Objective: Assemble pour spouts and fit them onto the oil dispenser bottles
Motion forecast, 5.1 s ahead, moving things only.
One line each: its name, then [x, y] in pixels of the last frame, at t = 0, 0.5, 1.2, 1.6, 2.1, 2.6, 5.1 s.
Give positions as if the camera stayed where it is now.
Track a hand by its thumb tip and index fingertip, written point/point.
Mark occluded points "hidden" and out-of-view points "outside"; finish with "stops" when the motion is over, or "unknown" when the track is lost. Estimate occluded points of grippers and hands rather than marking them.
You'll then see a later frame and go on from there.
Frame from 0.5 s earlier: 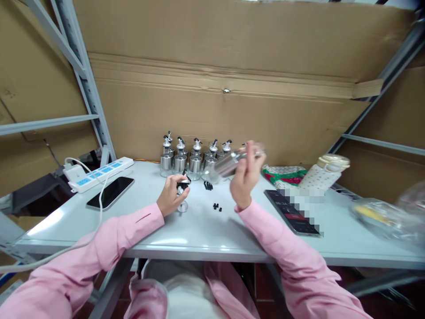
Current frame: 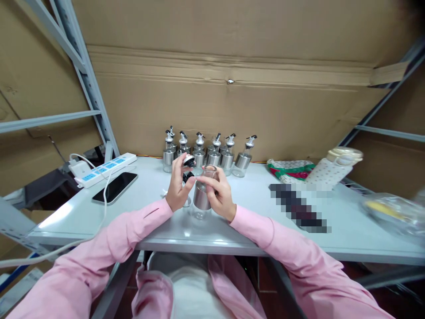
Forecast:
pour spout with black lever: [189, 161] [205, 165] [212, 171] [212, 174] [207, 178] [205, 173] hidden
glass bottle with steel sleeve: [204, 193] [202, 201] [202, 201] [203, 203] [201, 204] [202, 201] hidden
left hand: [194, 178]/[187, 155] [206, 195]/[201, 163] [208, 200]/[209, 173] [214, 214]/[205, 170] [211, 209]/[205, 174] [210, 204]/[202, 169] [182, 182]/[191, 177]
right hand: [207, 186]/[195, 180] [205, 195]/[212, 187] [200, 197]/[209, 172] [201, 196]/[213, 175] [204, 193]/[210, 178] [205, 188]/[206, 175] unknown

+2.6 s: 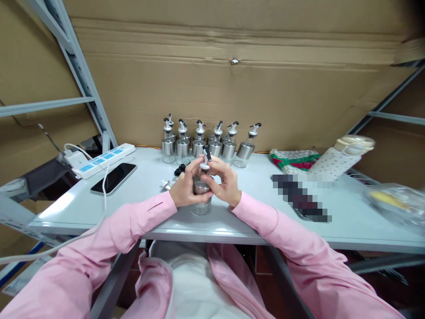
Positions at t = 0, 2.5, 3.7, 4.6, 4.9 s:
pour spout with black lever: [205, 161] hidden [245, 125] stops
silver pour spout body: [166, 185] hidden hidden [189, 173] [195, 171]
left hand: [211, 195]/[203, 159] [181, 173]/[191, 168] [187, 178]/[191, 173] [185, 177]/[193, 167] [190, 176]/[196, 162]

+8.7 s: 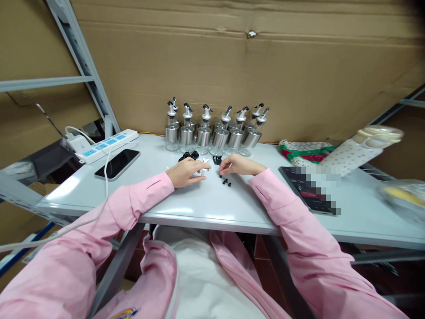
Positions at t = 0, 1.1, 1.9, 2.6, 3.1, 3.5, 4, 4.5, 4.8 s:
small black plug: [220, 175] [214, 164] stops
right hand: [220, 175]/[220, 175] [214, 162]/[218, 164] [213, 166]/[214, 160] [212, 166]/[212, 161] [215, 161]/[211, 159] [215, 162]/[206, 160] [215, 163]/[207, 162] stops

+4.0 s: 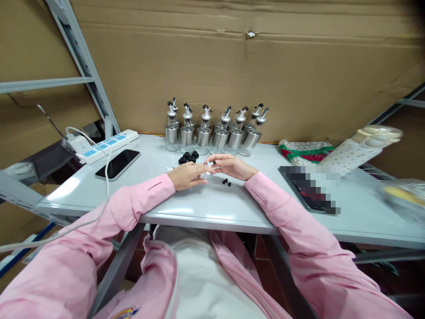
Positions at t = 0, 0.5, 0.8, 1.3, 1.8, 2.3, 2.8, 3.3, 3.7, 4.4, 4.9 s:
silver pour spout body: [208, 167] [208, 168] [208, 167] [208, 168] [205, 165] [208, 154] [208, 153] [210, 150] [208, 154] stops
black ribbed stopper: [182, 160] [182, 160] [182, 160] [182, 160] [182, 160] [182, 160] [183, 158] [184, 149] [195, 153] [198, 154] [199, 156]
left hand: [208, 182]/[213, 175] [207, 183]/[213, 176] [207, 183]/[213, 176] [207, 183]/[213, 175] [202, 171]/[204, 164] [184, 156]/[188, 151] [181, 158]/[181, 159] [183, 147]/[184, 149] [191, 149]/[190, 154] [195, 147]/[192, 154] [197, 149]/[193, 156]
right hand: [215, 163]/[207, 162] [215, 164]/[208, 163] [215, 165]/[208, 163] [214, 164]/[208, 164] [213, 160]/[209, 160] [215, 155]/[212, 152] stops

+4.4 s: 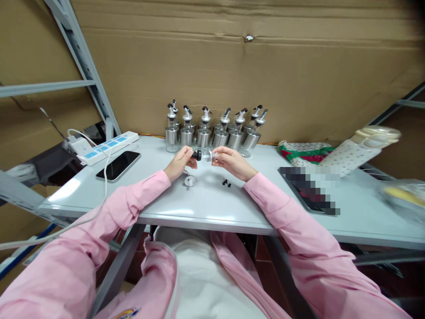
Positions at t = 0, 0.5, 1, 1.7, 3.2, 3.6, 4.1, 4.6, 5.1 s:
silver pour spout body: [209, 156] [208, 156] [206, 158] [205, 160] [205, 162] [202, 166] [209, 157] [207, 158] hidden
black ribbed stopper: [197, 155] [199, 157] [199, 156] [198, 157] [198, 160] [197, 160] [203, 157] [205, 163] [203, 162]
left hand: [195, 149]/[191, 156] [197, 150]/[193, 157] [196, 149]/[192, 156] [196, 150]/[192, 157] [197, 154]/[194, 159] [197, 152]/[193, 156] [203, 162]/[195, 160] [207, 172]/[203, 160] [207, 170]/[199, 161]
right hand: [214, 156]/[213, 154] [213, 158]/[212, 155] [212, 162]/[211, 158] [212, 165]/[211, 160] [211, 167]/[209, 161] [207, 173]/[209, 166] [213, 156]/[208, 153] [209, 159]/[204, 155] [206, 166]/[205, 158]

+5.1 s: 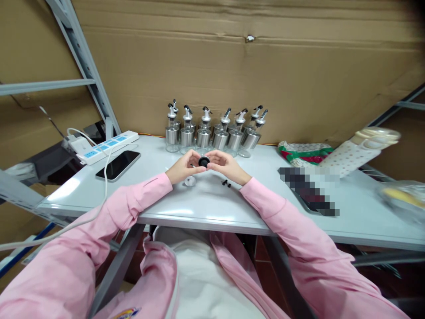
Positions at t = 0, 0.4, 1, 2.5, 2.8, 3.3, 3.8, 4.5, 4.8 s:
silver pour spout body: hidden hidden hidden [206, 156] [205, 158] [202, 159] [198, 159] [200, 160] [198, 163]
black ribbed stopper: [204, 162] [205, 164] [203, 168] [205, 160] [204, 163] [203, 164] [198, 164] [197, 167] [194, 167]
left hand: [207, 170]/[199, 161] [206, 169]/[201, 163] [202, 173]/[197, 167] [203, 170]/[205, 158] [205, 169]/[207, 158] [204, 170]/[208, 160] [198, 168]/[204, 161] [196, 171]/[204, 166] [196, 169]/[203, 167]
right hand: [207, 166]/[205, 159] [207, 167]/[204, 160] [207, 173]/[205, 167] [206, 166]/[208, 158] [206, 168]/[210, 160] [206, 170]/[210, 162] [219, 153]/[214, 156] [225, 163]/[225, 164] [227, 164]/[223, 164]

